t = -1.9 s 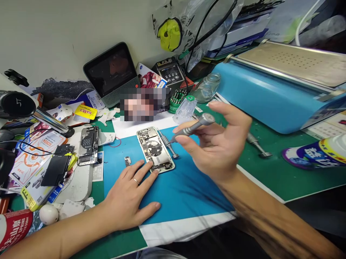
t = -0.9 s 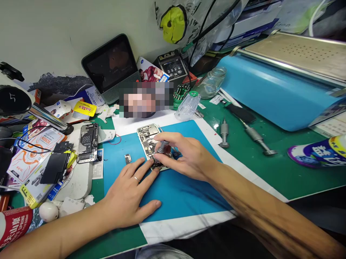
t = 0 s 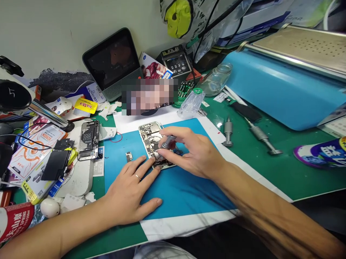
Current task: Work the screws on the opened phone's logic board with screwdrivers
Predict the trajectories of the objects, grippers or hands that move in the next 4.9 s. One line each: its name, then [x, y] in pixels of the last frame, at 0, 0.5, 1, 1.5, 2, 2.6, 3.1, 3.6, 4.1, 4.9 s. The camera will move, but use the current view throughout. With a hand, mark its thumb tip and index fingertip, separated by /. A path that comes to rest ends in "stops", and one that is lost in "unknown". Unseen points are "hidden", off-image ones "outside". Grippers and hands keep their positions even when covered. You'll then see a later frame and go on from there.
silver precision screwdriver: [166, 143] [171, 140] [164, 148] [163, 150] [162, 152] [160, 154] [157, 159] [158, 157] [178, 145] [168, 154]
left hand: [161, 202]/[162, 168] [149, 182]/[151, 163] [147, 173]/[153, 167] [147, 172]/[154, 173] [147, 174]/[153, 176] [149, 175]/[155, 178] [150, 178]/[155, 181] [151, 180]/[154, 177] [158, 196]/[160, 169] [152, 192]/[157, 173]
right hand: [160, 150]/[158, 135] [163, 146]/[168, 127] [159, 155]/[167, 133] [157, 158]/[163, 135] [156, 161]/[161, 138] [154, 163]/[156, 139] [153, 168]/[150, 146] [153, 167]/[149, 146] [170, 153]/[180, 129] [163, 160]/[166, 141]

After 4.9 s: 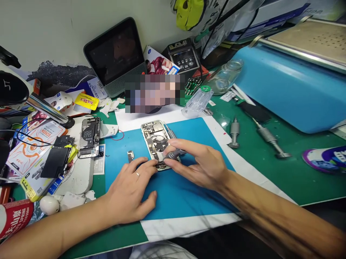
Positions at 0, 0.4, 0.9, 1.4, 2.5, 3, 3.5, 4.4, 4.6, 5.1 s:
silver precision screwdriver: [174, 154] [172, 155] [170, 159] [169, 161] [165, 164] [167, 161] [166, 163] stops
left hand: [154, 192]/[160, 173] [154, 192]/[160, 173] [154, 192]/[161, 171] [155, 192]/[161, 171] [155, 193]/[161, 163] stops
right hand: [167, 160]/[173, 141] [166, 161]/[171, 141] [164, 167]/[164, 149] [170, 165]/[162, 152] [169, 166]/[161, 154] [174, 162]/[162, 151] [168, 168]/[159, 156] [167, 169]/[160, 159] [172, 166]/[160, 158] [167, 170]/[160, 158]

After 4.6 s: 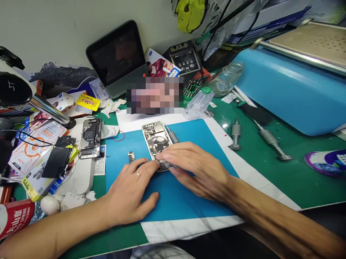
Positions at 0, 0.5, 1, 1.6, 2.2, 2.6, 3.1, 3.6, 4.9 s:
silver precision screwdriver: [166, 165] [166, 165] [168, 164] [165, 165] [165, 164] [164, 166] [208, 133] [204, 123] [188, 126]
right hand: [172, 168]/[160, 160] [168, 171]/[160, 159] [172, 170]/[160, 156] [168, 170]/[160, 163] [179, 172]/[160, 159] [169, 167]/[158, 160] [186, 143]/[208, 113] [191, 124]/[190, 103] [177, 136]/[177, 136]

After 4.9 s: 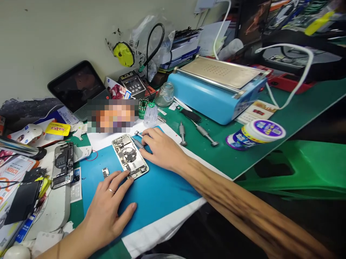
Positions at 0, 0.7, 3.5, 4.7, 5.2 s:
slim dark gray precision screwdriver: [139, 145] [145, 138] [142, 157] [138, 155] [138, 154]
left hand: [132, 202]/[135, 179] [134, 207]/[135, 182] [133, 207]/[135, 182] [138, 210]/[134, 181] [139, 210]/[134, 181]
right hand: [142, 148]/[142, 147] [145, 141]/[142, 137] [138, 165]/[132, 155] [136, 162]/[131, 146] [136, 161]/[130, 147]

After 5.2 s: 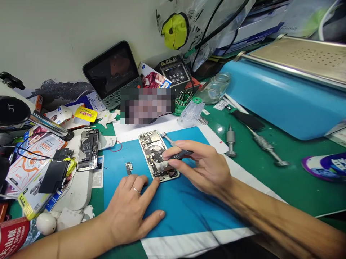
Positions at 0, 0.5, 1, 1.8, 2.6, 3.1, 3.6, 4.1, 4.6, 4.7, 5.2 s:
slim dark gray precision screwdriver: [179, 155] [172, 162] [170, 165] [176, 153] [182, 147] [179, 150] [167, 155] [170, 154] [173, 153] [168, 156] [174, 158]
left hand: [164, 213]/[160, 181] [164, 211]/[161, 179] [164, 211]/[161, 178] [162, 209]/[158, 175] [163, 178]/[160, 166] [155, 172]/[160, 168] [156, 178]/[159, 176] [155, 179]/[156, 177] [158, 179]/[158, 171] [160, 181]/[158, 173] [164, 184]/[159, 175]
right hand: [170, 161]/[173, 144] [167, 168]/[164, 154] [164, 171]/[161, 158] [167, 160]/[171, 144] [174, 149]/[179, 129] [171, 153]/[175, 135] [161, 161]/[159, 145] [162, 158]/[162, 142] [167, 157]/[169, 140] [165, 160]/[168, 141] [164, 164]/[167, 144]

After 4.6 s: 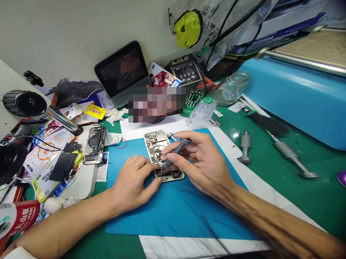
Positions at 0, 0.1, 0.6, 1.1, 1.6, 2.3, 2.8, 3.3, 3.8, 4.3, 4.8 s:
left hand: [161, 178]/[161, 170] [163, 180]/[162, 172] [166, 183]/[162, 174] [161, 178]/[162, 174] [160, 176]/[161, 178] [155, 168]/[157, 173] [156, 168]/[158, 173] [153, 165]/[158, 171] [157, 169]/[159, 170] stops
right hand: [170, 155]/[174, 138] [169, 157]/[173, 139] [167, 161]/[172, 143] [168, 156]/[171, 138] [168, 157]/[173, 139] [171, 154]/[174, 131] [170, 154]/[174, 134] [172, 151]/[178, 131] [171, 152]/[178, 133] [170, 155]/[176, 135] [170, 155]/[175, 135]

